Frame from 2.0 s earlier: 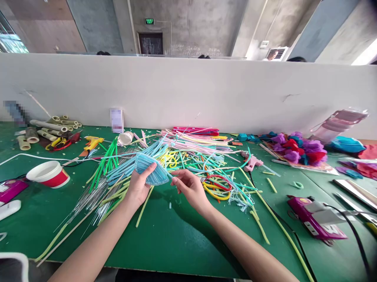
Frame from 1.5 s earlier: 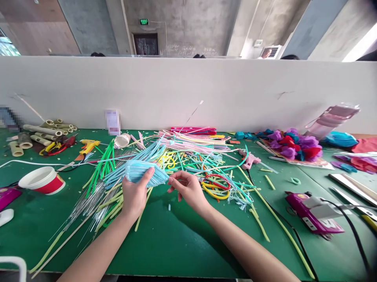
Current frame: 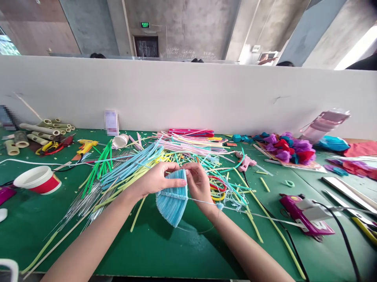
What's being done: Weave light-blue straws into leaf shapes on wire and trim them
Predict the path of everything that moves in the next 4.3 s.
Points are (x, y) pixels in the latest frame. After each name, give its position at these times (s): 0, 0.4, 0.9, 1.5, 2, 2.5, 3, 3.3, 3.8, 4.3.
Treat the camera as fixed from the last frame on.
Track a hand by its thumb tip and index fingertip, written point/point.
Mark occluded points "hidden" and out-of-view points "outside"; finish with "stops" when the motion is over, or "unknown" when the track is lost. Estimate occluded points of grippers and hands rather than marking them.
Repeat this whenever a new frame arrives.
light-blue woven leaf on wire frame: (173, 197) (172, 198) (170, 196) (168, 192) (157, 171) (160, 168) (162, 166) (160, 167) (159, 171) (160, 171)
scissors with red and yellow handles: (216, 186) (216, 186) (216, 186) (216, 186) (216, 186) (216, 186) (216, 186) (206, 186) (206, 186) (213, 167)
left hand: (187, 182)/(185, 177) (184, 179)/(181, 180) (180, 175)/(176, 180) (176, 171)/(174, 171) (154, 156)/(152, 157) unknown
right hand: (186, 171)/(184, 170) (182, 171)/(181, 170) (178, 174)/(177, 173) (175, 180)/(172, 176) (193, 161)/(186, 166) (192, 165)/(183, 164) (187, 166)/(183, 174) (212, 189)/(208, 176) (214, 190)/(206, 178) (210, 170)/(212, 162)

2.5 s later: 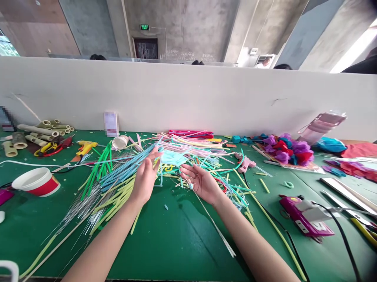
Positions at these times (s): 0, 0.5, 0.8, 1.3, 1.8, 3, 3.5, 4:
scissors with red and yellow handles: (220, 186) (220, 186) (207, 187) (207, 187) (214, 169) (202, 178) (201, 177) (198, 173)
right hand: (192, 166)/(183, 166) (187, 168)/(183, 176) (212, 191)/(208, 178) (214, 191)/(206, 180) (210, 171)/(212, 163) (200, 183)/(194, 171) (203, 180)/(194, 170) (194, 175)/(196, 168)

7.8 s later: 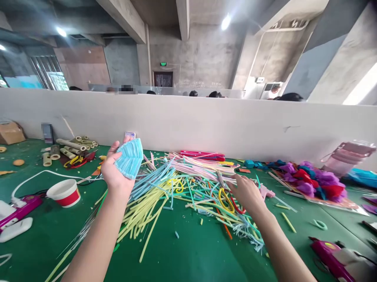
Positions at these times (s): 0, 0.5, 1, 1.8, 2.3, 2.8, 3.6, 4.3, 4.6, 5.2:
light-blue woven leaf on wire frame: (130, 158) (148, 143) (166, 143) (190, 154) (189, 157) (188, 155) (189, 164) (188, 161) (188, 162) (191, 162)
scissors with red and yellow handles: (226, 194) (239, 193) stops
left hand: (123, 152)/(118, 144) (143, 144)/(130, 132) (163, 146)/(149, 136) (175, 144)/(173, 145) (177, 147)/(173, 150) (177, 147)/(173, 152) (189, 156)/(187, 153) (190, 154)/(188, 153) (187, 154)/(187, 155) (192, 157)/(190, 155)
right hand: (228, 181)/(229, 179) (170, 155)/(166, 162) (189, 148)/(184, 154) (208, 149)/(204, 155) (207, 150)/(205, 156) (206, 149)/(202, 156) (201, 150)/(197, 159) (198, 152)/(192, 156) stops

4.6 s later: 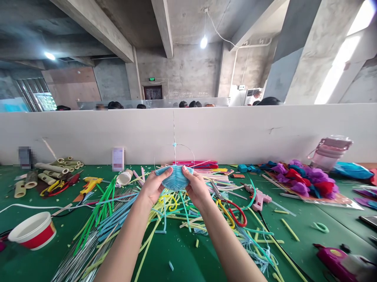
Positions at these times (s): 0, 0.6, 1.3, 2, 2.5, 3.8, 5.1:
light-blue woven leaf on wire frame: (175, 177) (178, 176) (179, 171) (183, 176) (178, 171) (175, 163) (177, 166)
left hand: (173, 168)/(175, 169) (180, 171)/(178, 169) (176, 167)/(176, 164) (180, 169)/(178, 169) (181, 171)/(178, 167) (179, 172)/(177, 169) (171, 170)/(169, 171)
right hand: (183, 167)/(180, 170) (184, 166)/(181, 170) (183, 163)/(182, 167) (186, 161)/(186, 167) (183, 165)/(181, 172) (187, 163)/(184, 170) (186, 169)/(190, 173)

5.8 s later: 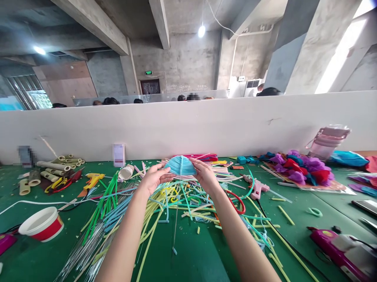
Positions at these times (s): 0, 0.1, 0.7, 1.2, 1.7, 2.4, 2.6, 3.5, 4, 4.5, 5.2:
light-blue woven leaf on wire frame: (181, 166) (182, 168) (178, 170) (178, 171) (184, 186) (182, 196) (182, 196) (182, 196) (182, 196) (182, 196) (190, 195)
single light-blue fuzzy straw: hidden hidden hidden hidden hidden hidden hidden (195, 160) (222, 156) (214, 162) (217, 166)
left hand: (172, 168)/(171, 166) (175, 169)/(175, 167) (175, 175)/(174, 167) (176, 172)/(173, 171) (157, 182)/(156, 183) (156, 183)/(156, 181) (158, 183)/(156, 182) (179, 169)/(178, 173) (173, 176)/(167, 183) (163, 189)/(162, 190) (187, 207)/(185, 210)
right hand: (193, 163)/(189, 159) (188, 164)/(186, 160) (183, 171)/(183, 167) (183, 170)/(182, 168) (185, 182)/(187, 178) (193, 173)/(190, 165) (192, 174)/(188, 168) (198, 154)/(197, 155) (233, 147)/(233, 150) (225, 148)/(223, 152) (227, 147)/(223, 151)

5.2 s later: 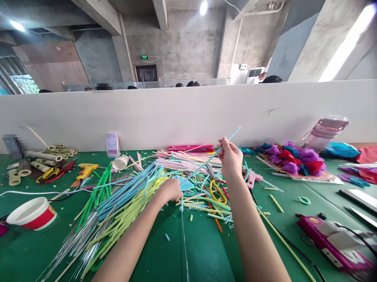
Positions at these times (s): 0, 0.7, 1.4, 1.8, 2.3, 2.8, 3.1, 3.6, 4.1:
light-blue woven leaf on wire frame: (184, 186) (169, 146) (177, 158) (182, 175) (182, 177) (182, 176) (180, 177) (176, 178) (174, 176)
single light-blue fuzzy straw: (212, 157) (222, 149) (215, 150) (212, 161) (214, 164) (208, 165) (205, 165) (185, 170) (183, 170)
left hand: (181, 197)/(178, 200) (175, 159)/(175, 163) (183, 168)/(185, 174) (175, 183)/(169, 185) (176, 188)/(176, 188) (175, 185)/(177, 187) (171, 178)/(172, 180) (169, 171)/(168, 173) (167, 165)/(165, 168)
right hand: (224, 137)/(220, 141) (243, 140)/(237, 143) (219, 141)/(216, 147) (208, 159)/(208, 161) (211, 162)/(210, 162) unknown

